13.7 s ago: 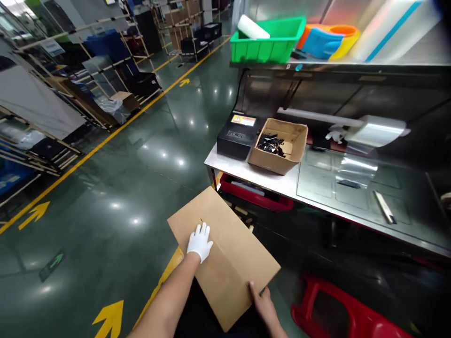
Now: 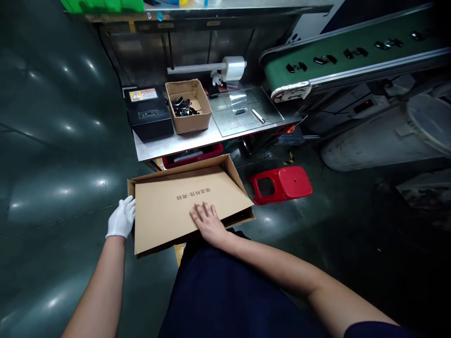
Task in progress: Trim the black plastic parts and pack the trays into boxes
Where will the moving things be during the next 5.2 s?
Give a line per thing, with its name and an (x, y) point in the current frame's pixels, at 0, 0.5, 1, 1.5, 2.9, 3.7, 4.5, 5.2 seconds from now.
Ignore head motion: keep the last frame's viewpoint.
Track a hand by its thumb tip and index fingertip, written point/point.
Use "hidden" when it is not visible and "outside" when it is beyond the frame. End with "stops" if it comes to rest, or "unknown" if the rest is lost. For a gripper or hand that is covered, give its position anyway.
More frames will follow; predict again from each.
large cardboard box: (190, 207) (193, 198) (193, 198) (193, 198) (193, 198) (193, 198) (193, 198) (202, 198)
printed cardboard sheet: (189, 205) (196, 199) (194, 198) (192, 199) (193, 199) (215, 199) (188, 106) (185, 96)
plastic-wrapped trays of black parts: hidden hidden hidden hidden hidden (160, 207) (160, 207) (198, 199)
left hand: (132, 201)/(134, 197) (175, 222)/(171, 204) (180, 220)/(174, 198) (196, 209)/(192, 190) (191, 206)/(188, 191) (163, 202)/(166, 202) (132, 120)/(114, 116) (170, 189)/(178, 178)
right hand: (200, 224)/(190, 213) (206, 218)/(207, 204) (213, 201)/(213, 186) (204, 204)/(205, 185) (211, 195)/(215, 185) (254, 179)/(246, 172) (230, 105)/(232, 92) (205, 202)/(209, 205)

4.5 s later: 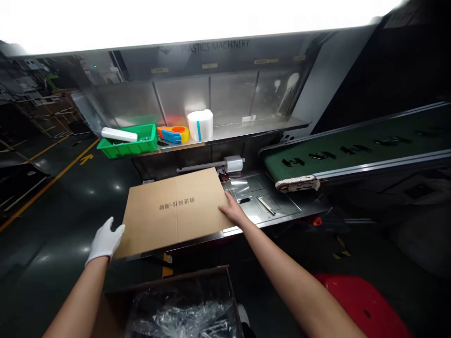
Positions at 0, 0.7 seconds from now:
large cardboard box: (173, 308) outside
plastic-wrapped trays of black parts: (185, 317) outside
left hand: (123, 224)/(111, 218) outside/(139, 316)
right hand: (220, 207)/(224, 192) outside

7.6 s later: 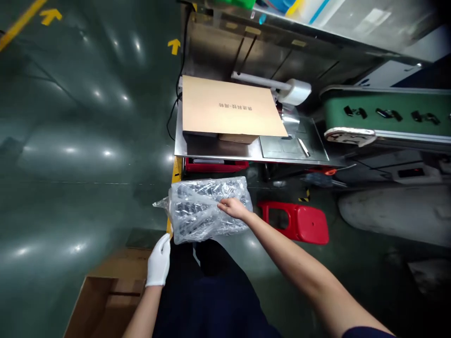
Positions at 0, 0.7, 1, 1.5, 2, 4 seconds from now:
plastic-wrapped trays of black parts: (209, 208) (215, 203) (222, 202) (223, 201) (219, 201) (228, 201)
left hand: (170, 236)/(172, 230) (215, 204)/(215, 203) (214, 206)/(213, 204) (224, 210)/(225, 207) (221, 208)/(222, 209) (231, 213)/(234, 214)
right hand: (217, 205)/(221, 211) (230, 205)/(225, 199) (226, 205)/(222, 201) (225, 210)/(224, 207) (228, 207)/(225, 207) (284, 185)/(285, 182)

